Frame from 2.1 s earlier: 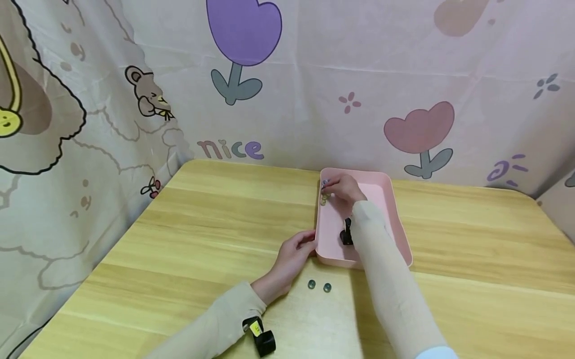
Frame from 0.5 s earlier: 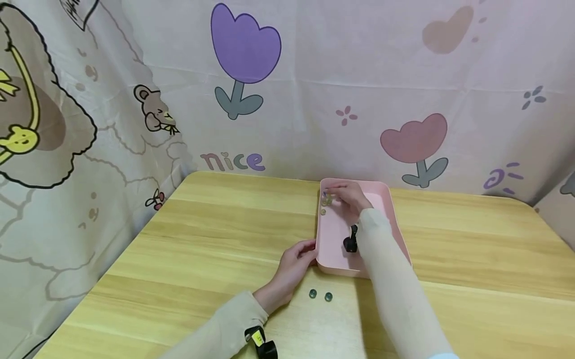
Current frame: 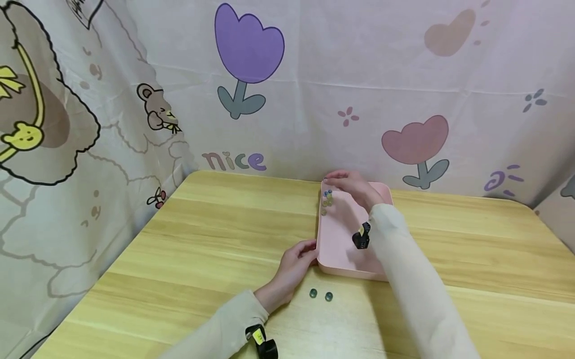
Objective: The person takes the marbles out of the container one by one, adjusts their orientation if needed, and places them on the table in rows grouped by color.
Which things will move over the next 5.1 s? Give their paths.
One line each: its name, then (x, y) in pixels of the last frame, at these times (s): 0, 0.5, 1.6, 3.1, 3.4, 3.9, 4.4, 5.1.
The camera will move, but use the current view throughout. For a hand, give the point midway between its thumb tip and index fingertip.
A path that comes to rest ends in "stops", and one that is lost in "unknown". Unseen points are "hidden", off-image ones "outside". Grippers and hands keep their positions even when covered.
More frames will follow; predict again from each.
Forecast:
blue glass marble: hidden hidden (339, 184) (337, 192) (336, 195) (344, 202) (350, 209) (361, 218)
right hand: (320, 181) (324, 176) (335, 183) (334, 193) (332, 197) (340, 204) (345, 211) (355, 222)

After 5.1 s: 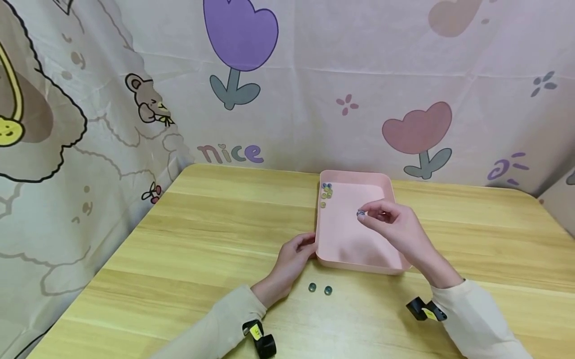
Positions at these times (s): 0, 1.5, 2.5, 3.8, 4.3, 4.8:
blue glass marble: (361, 212) (361, 237) (357, 261) (351, 286) (345, 289) (344, 291)
right hand: (355, 217) (354, 243) (350, 267) (344, 291) (338, 295) (336, 294)

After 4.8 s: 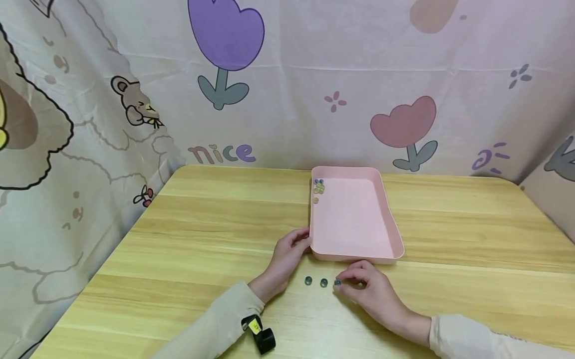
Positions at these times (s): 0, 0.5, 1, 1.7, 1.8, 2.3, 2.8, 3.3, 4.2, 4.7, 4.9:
right hand: (330, 287) (329, 288) (329, 289) (331, 289) (331, 288) (336, 291) (344, 294) (357, 298) (365, 257) (362, 233) (360, 222)

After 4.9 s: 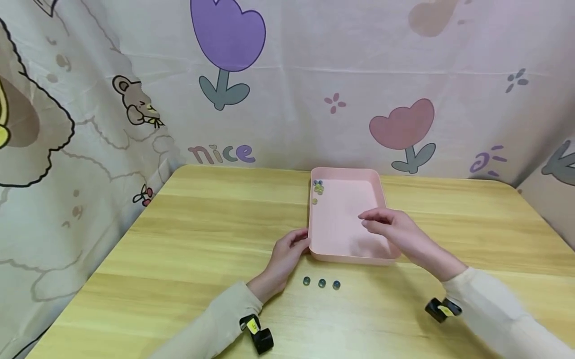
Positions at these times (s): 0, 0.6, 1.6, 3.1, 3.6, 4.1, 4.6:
right hand: (359, 222) (354, 195) (335, 179) (315, 180) (316, 183) stops

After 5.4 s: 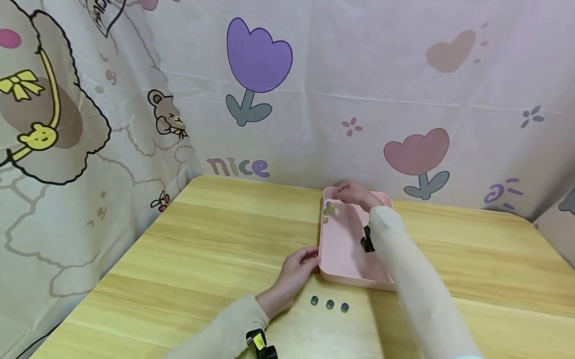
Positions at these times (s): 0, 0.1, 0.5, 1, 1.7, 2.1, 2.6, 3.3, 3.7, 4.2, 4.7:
blue glass marble: (334, 194) (336, 193) (343, 191) (349, 193) (362, 211) (364, 217) (358, 230) (358, 246) (359, 252) (365, 261) (362, 267)
right hand: (329, 198) (330, 195) (337, 193) (343, 197) (356, 215) (359, 221) (353, 234) (353, 251) (354, 256) (359, 266) (358, 272)

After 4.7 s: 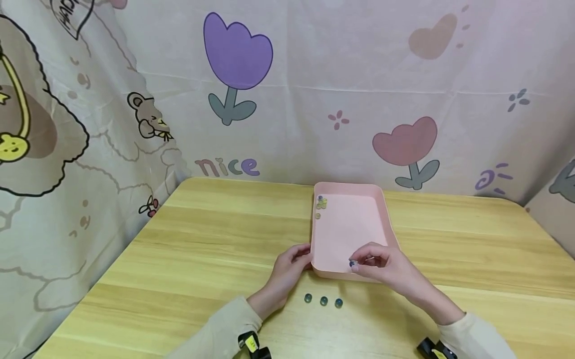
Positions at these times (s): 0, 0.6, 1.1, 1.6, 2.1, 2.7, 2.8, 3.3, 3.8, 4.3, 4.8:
blue glass marble: (352, 263) (353, 268) (358, 271) (359, 272) (355, 272) (360, 286) (359, 293) (359, 301) (358, 307) (356, 305) (355, 303)
right hand: (349, 268) (349, 272) (353, 275) (353, 277) (351, 276) (354, 291) (354, 298) (355, 304) (353, 314) (350, 312) (347, 311)

